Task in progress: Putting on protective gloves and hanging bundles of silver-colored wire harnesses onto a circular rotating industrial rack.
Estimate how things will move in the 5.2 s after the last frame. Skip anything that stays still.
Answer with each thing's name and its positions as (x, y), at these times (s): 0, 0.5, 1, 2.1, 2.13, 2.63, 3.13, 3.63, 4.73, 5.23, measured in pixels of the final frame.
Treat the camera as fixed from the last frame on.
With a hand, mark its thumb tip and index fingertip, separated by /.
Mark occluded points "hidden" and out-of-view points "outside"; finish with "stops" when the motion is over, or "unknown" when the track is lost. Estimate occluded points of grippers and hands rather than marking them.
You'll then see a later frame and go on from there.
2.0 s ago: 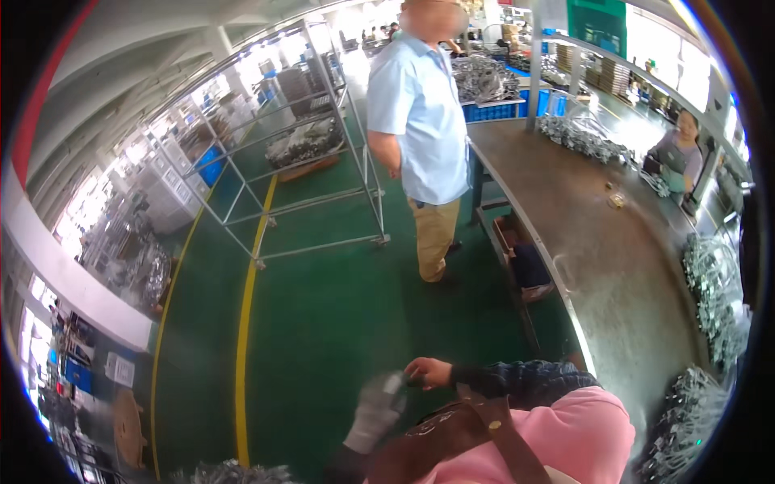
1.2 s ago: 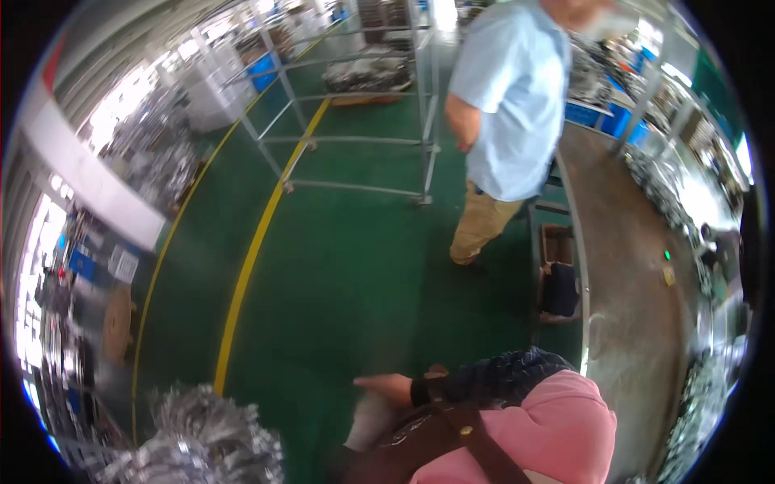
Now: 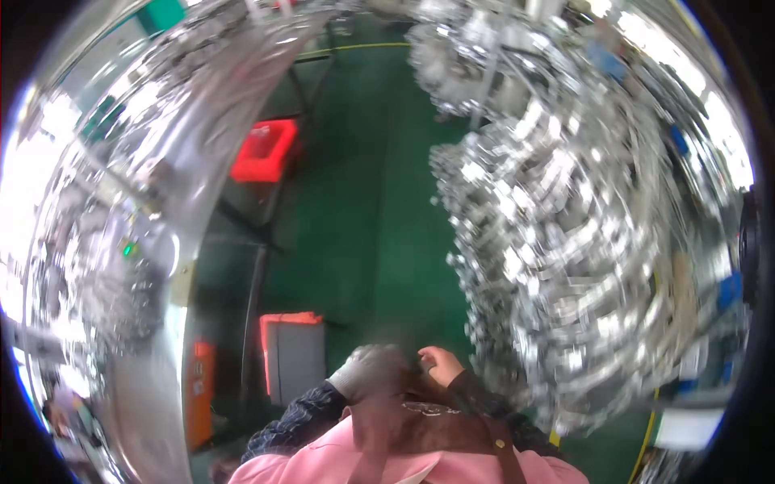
left hand: (392, 375)/(401, 353) (339, 232)/(337, 225) (337, 119)/(337, 120) (354, 28)/(356, 28) (354, 28)/(356, 27) (378, 3)/(379, 4) outside outside outside outside
right hand: (427, 366)/(420, 353) (345, 218)/(340, 214) (357, 121)/(355, 123) (385, 28)/(387, 28) (385, 23)/(387, 24) outside outside outside outside outside

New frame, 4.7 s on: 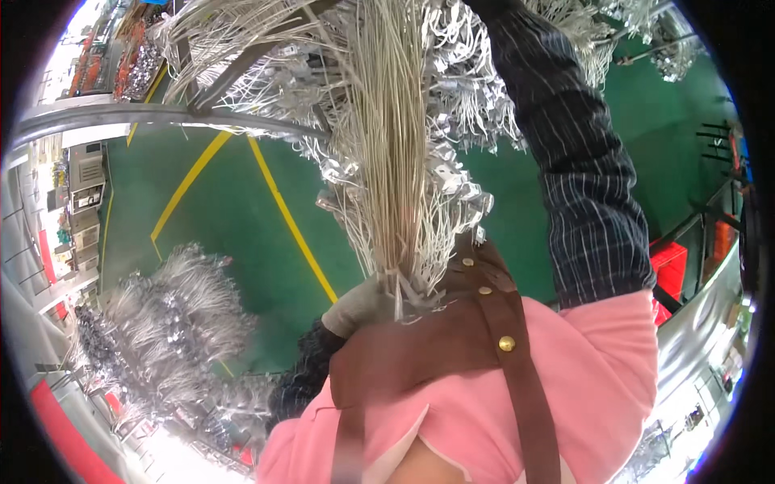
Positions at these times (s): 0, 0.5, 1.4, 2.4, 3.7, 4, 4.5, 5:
silver wire harness bundle: (397, 181) (385, 219) (401, 212) (425, 231) (658, 260) (703, 220) hidden hidden
left hand: (411, 298)/(419, 289) (394, 315)/(400, 303) (396, 303)/(406, 278) (425, 326)/(436, 312) (618, 287)/(623, 287) (693, 223)/(696, 228) unknown
right hand: outside outside (470, 170)/(480, 163) (465, 238)/(425, 228) (626, 299)/(624, 285) (703, 215)/(701, 209) unknown

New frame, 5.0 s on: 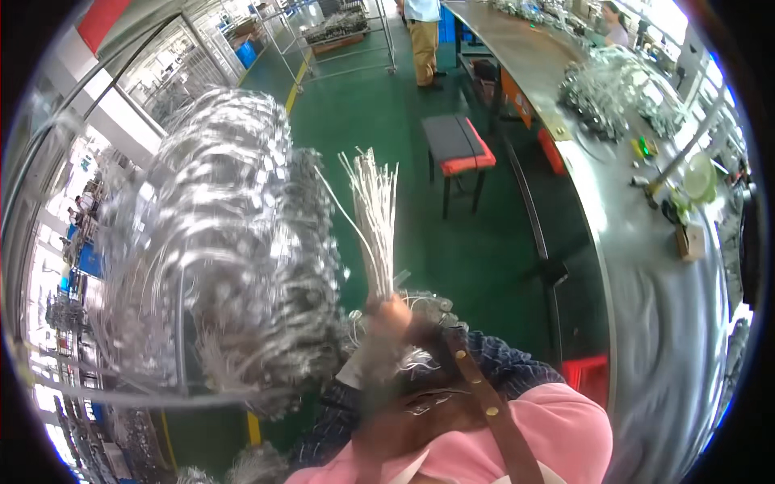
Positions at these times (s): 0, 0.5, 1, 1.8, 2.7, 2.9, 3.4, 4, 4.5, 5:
silver wire harness bundle: (385, 296) (353, 100) (385, 14) outside (506, 8) (511, 7) (518, 20) (513, 20) (509, 24) (516, 23)
large silver wire harness bundle: (599, 97) (599, 97) (599, 97) (599, 97) (599, 97) (556, 89) (542, 68) (545, 63) (540, 53) (541, 51)
left hand: (392, 330)/(396, 321) (360, 130)/(360, 123) (374, 54)/(375, 56) outside outside outside outside (504, 4)/(506, 10) (493, 18)/(496, 22) (466, 66)/(467, 70)
right hand: (371, 304)/(366, 302) (345, 137)/(344, 139) (371, 24)/(371, 26) outside (595, 100)/(602, 109) (582, 91)/(589, 95) (557, 78)/(560, 84) (547, 91)/(559, 93) (540, 84)/(553, 81) (438, 81)/(443, 83)

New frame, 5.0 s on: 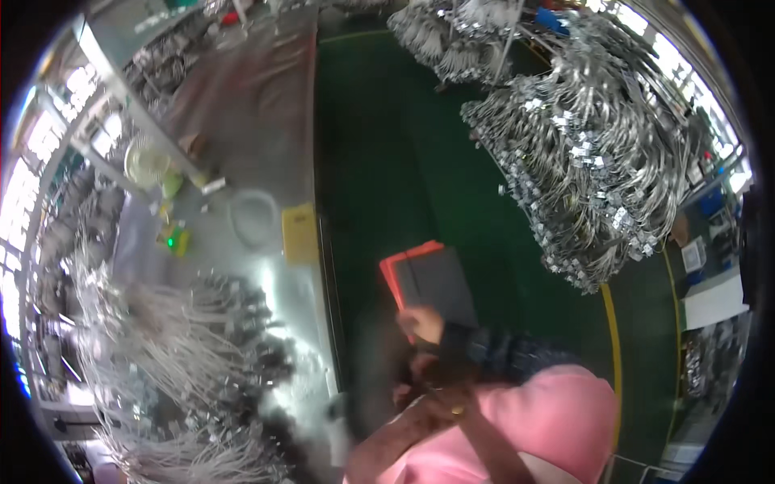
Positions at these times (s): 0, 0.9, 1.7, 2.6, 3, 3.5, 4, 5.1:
left hand: (335, 405)/(336, 403) (480, 231)/(471, 228) (391, 88)/(389, 91) (359, 14)/(359, 17) (346, 17)/(347, 18) outside outside outside
right hand: (403, 320)/(396, 318) (528, 210)/(523, 208) (431, 68)/(429, 66) (403, 7)/(403, 6) outside outside outside outside

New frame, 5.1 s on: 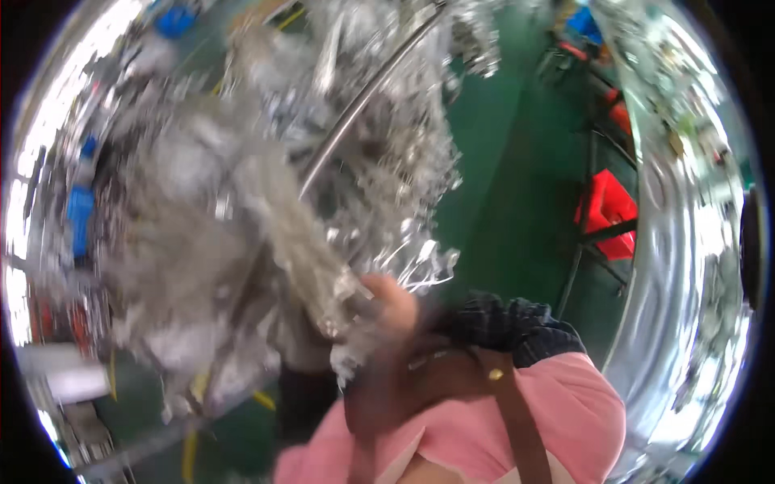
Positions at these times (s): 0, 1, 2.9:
silver wire harness bundle: (333, 278) (489, 320) (555, 116)
left hand: (294, 288)/(320, 279) (500, 362)/(512, 353) (553, 113)/(554, 115)
right hand: (343, 299)/(339, 299) (508, 326)/(489, 323) (559, 102)/(558, 104)

